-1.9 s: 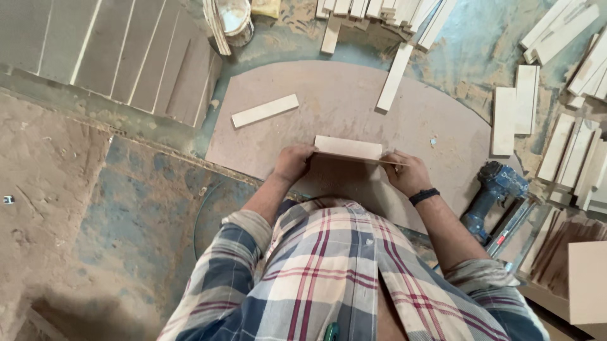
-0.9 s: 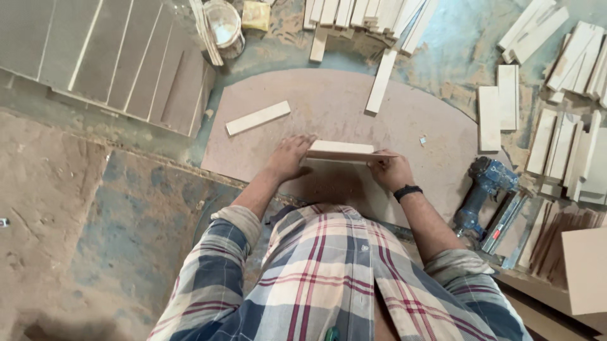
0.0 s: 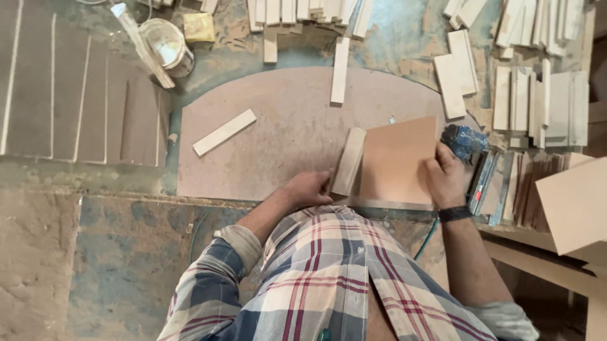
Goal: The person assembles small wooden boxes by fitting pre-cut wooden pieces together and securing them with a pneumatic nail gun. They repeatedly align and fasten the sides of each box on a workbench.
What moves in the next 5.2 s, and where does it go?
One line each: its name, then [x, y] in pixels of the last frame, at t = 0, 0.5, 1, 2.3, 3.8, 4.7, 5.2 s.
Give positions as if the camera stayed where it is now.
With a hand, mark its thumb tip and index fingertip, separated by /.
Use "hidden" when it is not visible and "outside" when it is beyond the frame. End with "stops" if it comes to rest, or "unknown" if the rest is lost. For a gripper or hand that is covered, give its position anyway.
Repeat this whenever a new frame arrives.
thin brown square panel: [398, 163] [399, 173] [393, 167] [343, 177] [350, 169] [346, 176] [345, 173]
short grooved wooden strip: [348, 162] [364, 175] [373, 174] [335, 184] stops
left hand: [330, 197]/[331, 173] [357, 189]/[371, 182] [367, 186]/[371, 182] [307, 167]/[316, 164] [317, 163]/[318, 162] [314, 167]/[311, 163] [313, 167]/[311, 163]
right hand: [428, 158]/[423, 151] [420, 173]/[420, 159] [404, 177]/[405, 170] [358, 202]/[370, 165] [362, 198]/[371, 165] [370, 186]/[373, 184] [367, 184]/[372, 186]

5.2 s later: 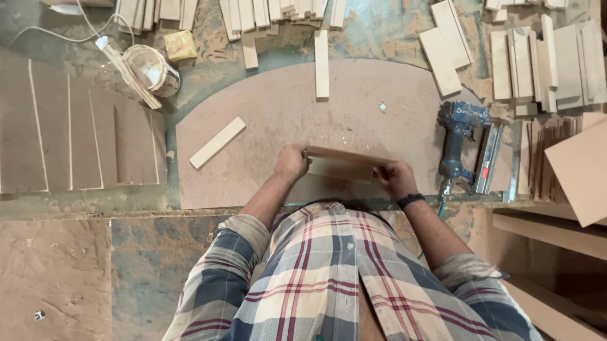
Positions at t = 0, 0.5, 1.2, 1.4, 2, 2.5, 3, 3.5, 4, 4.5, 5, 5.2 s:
thin brown square panel: [347, 157] [348, 159] [352, 155] [354, 158] [355, 162] [353, 162] [352, 159] [311, 157] [305, 165] [305, 165] [305, 165] [265, 160]
short grooved wooden strip: [340, 170] [340, 171] [340, 172] [342, 172] [341, 171] [341, 173] [342, 172] [317, 173] stops
long grooved wooden strip: [217, 142] [217, 142] [217, 142] [217, 142] [217, 142] [217, 142] [217, 142] [217, 142] [223, 145] [314, 131] [369, 136] [324, 153]
left hand: [313, 155]/[310, 151] [312, 157]/[311, 153] [309, 156]/[313, 153] [311, 158]/[316, 157] [310, 160]/[316, 155] [312, 160]/[316, 147] [314, 155]/[319, 153] [262, 148]/[252, 130] [217, 142]/[229, 135] [298, 140]/[322, 134] [268, 151]/[265, 138] [280, 162]/[276, 146]
right hand: [372, 165]/[377, 167] [373, 171]/[374, 161] [366, 186]/[370, 156] [366, 187]/[369, 156] [367, 184]/[371, 157] [370, 181]/[376, 160] [375, 169]/[380, 171] [349, 154]/[354, 151] [413, 137]/[414, 129] [349, 147]/[337, 118] [372, 149]/[385, 108] [330, 170]/[326, 141]

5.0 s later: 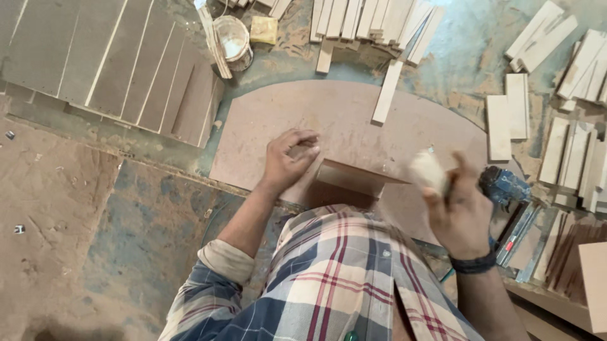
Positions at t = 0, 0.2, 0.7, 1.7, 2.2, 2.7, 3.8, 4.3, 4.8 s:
thin brown square panel: [358, 171] [335, 165] [329, 164] [328, 163] [328, 164] [329, 163] hidden [336, 167] [345, 163]
long grooved wooden strip: [429, 173] [373, 172] [357, 167] [353, 162] [354, 162] [356, 162] [369, 172] [367, 157] [371, 151]
left hand: [318, 150]/[319, 138] [321, 165]/[324, 148] [329, 164]/[335, 157] [329, 163]/[335, 157] [330, 163]/[336, 156] [331, 164]/[334, 158] [326, 161]/[333, 159] [336, 149]/[341, 139] [337, 146]/[341, 140]
right hand: [425, 185]/[453, 152] [370, 190]/[378, 161] [348, 178]/[349, 151] [347, 174]/[344, 150] [346, 172]/[344, 149] [348, 173]/[346, 149] [416, 186]/[410, 173] [388, 128]/[384, 121] [408, 142]/[402, 136]

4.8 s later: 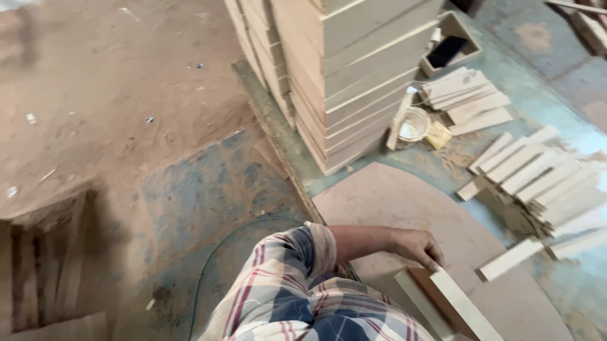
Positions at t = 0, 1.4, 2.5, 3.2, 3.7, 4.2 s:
long grooved wooden strip: [467, 306] [473, 323] [469, 324] [463, 322] [468, 323] [473, 323]
left hand: [441, 275]/[445, 272] [431, 274]/[438, 271] [424, 280]/[433, 277] [433, 287]/[418, 272] [433, 283]/[412, 270] [434, 283]/[410, 269]
right hand: [510, 331]/[504, 318] outside outside outside outside outside

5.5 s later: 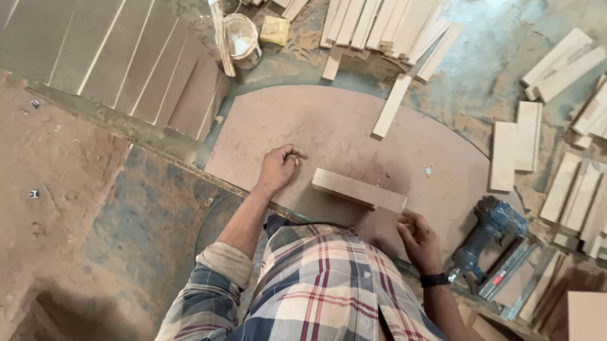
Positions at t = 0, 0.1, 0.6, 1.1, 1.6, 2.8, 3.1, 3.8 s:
grooved wooden side piece: [295, 9] [295, 9] [295, 9] outside [268, 151] [269, 169] [269, 164] [284, 164]
grooved wooden side piece: hidden hidden hidden hidden hidden outside [449, 166] [441, 239]
left hand: [293, 157]/[304, 155] [290, 151]/[302, 146] [303, 0]/outside outside [251, 137]/[258, 130] [275, 173]/[276, 159] [275, 167]/[278, 155] [290, 176]/[289, 158]
right hand: [400, 224]/[403, 213] [404, 224]/[406, 217] [372, 254]/[378, 253] [381, 262]/[385, 266] [568, 190]/[598, 193] [593, 150]/[584, 142] [455, 194]/[444, 197] [454, 258]/[462, 257]

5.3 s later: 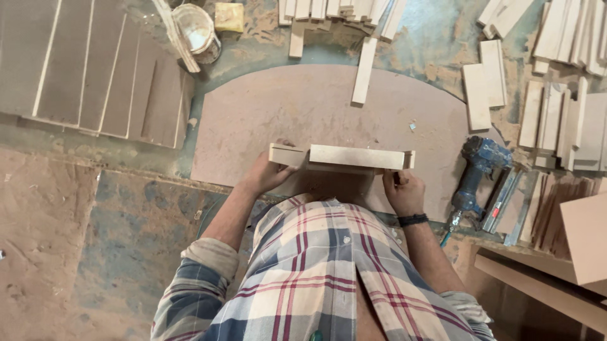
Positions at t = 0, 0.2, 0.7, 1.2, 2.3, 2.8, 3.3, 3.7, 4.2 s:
short grooved wooden strip: [340, 169] [340, 169] [340, 169] [340, 169] hidden [339, 156] [336, 171] [334, 172] hidden
grooved wooden side piece: [287, 156] [293, 155] [299, 150] [306, 151] [300, 164] [295, 163] [298, 156] [303, 158] [299, 163]
grooved wooden side piece: [408, 161] [411, 159] [409, 158] [405, 156] [401, 169] [398, 168] [393, 161] [398, 163] [428, 167]
left hand: [298, 168]/[295, 148] [302, 168]/[301, 147] [305, 164]/[298, 144] [312, 165]/[308, 136] [303, 124]/[323, 133] [295, 125]/[321, 139] [302, 120]/[325, 144] [303, 122]/[331, 139] [296, 124]/[325, 137]
right hand: [385, 168]/[390, 175] [385, 168]/[393, 174] [383, 168]/[391, 171] [379, 168]/[390, 175] [410, 106]/[378, 106] [376, 165]/[377, 142] [374, 176]/[372, 151] [373, 174]/[373, 153] [385, 176]/[382, 175]

